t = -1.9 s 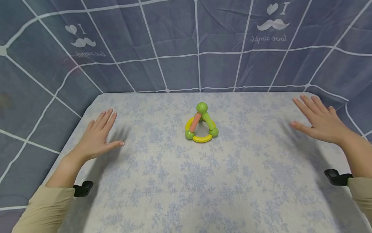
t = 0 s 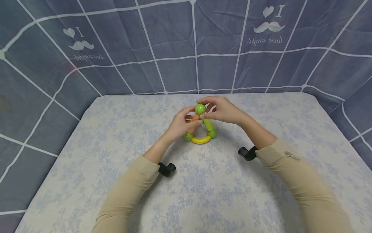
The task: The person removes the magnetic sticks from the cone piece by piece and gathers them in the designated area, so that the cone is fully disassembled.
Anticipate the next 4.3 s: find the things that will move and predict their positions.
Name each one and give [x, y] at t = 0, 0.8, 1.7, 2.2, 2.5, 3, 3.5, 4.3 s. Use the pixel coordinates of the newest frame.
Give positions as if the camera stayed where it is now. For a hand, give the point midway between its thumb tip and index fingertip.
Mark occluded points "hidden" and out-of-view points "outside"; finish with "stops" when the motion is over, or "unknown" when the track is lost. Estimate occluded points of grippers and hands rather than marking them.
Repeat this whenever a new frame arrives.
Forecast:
green magnetic ball: [200, 109] [200, 110] [202, 108] [208, 105] [215, 105] [230, 104] [235, 108] [234, 112]
right hand: [198, 110] [195, 112] [198, 111] [204, 107] [211, 107] [226, 105] [232, 109] [231, 113]

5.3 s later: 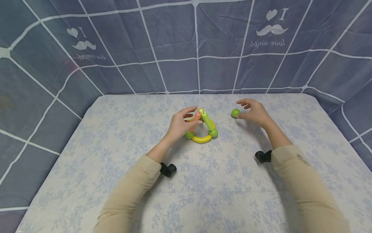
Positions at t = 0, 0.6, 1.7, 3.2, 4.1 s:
light green magnetic stick: [208, 121] [208, 121] [211, 121] [226, 109] [246, 109]
left hand: [198, 114] [191, 127] stops
right hand: [236, 110] [215, 120] [208, 129] [223, 115] [243, 114]

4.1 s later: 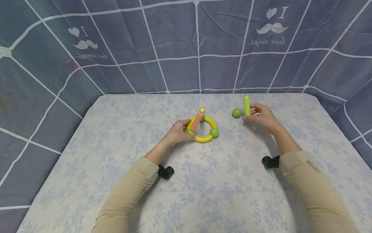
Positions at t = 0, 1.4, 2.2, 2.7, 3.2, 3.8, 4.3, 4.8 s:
straight yellow magnetic stick: [202, 112] [202, 112] [202, 112] [202, 112] [202, 112] [202, 111] [202, 106] [203, 103]
right hand: [244, 112] [244, 115] [240, 107] [215, 112] [199, 115] [197, 115] [199, 110] [200, 107]

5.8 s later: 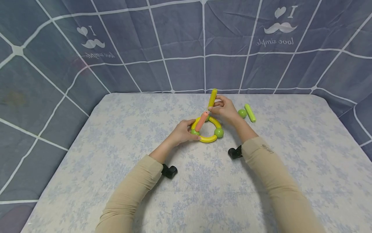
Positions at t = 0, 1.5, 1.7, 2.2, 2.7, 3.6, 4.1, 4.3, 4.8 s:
straight yellow magnetic stick: [213, 99] [252, 95] [258, 98] [263, 106] [260, 111] [257, 112] stops
right hand: [209, 104] [250, 101] [255, 103] [260, 111] [258, 115] [256, 115] [257, 115] [258, 114] [250, 110]

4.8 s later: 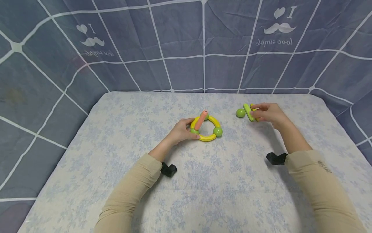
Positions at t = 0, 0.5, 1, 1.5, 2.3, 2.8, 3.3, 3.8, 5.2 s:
pink magnetic stick: [201, 120] [201, 120] [201, 120] [199, 118] [197, 117] [198, 117] [197, 115] [203, 112] [249, 107]
right hand: [249, 110] [226, 116] [204, 121] [195, 120] [194, 117] [195, 118] [195, 116] [200, 113] [246, 108]

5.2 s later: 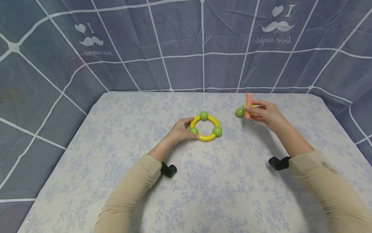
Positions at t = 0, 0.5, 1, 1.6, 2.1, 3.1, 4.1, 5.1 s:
pink magnetic stick: [248, 106] [260, 107] [264, 109] [262, 110] stops
right hand: [245, 106] [257, 105] [260, 108] [260, 110] [259, 110] [259, 106] [213, 119] [205, 121]

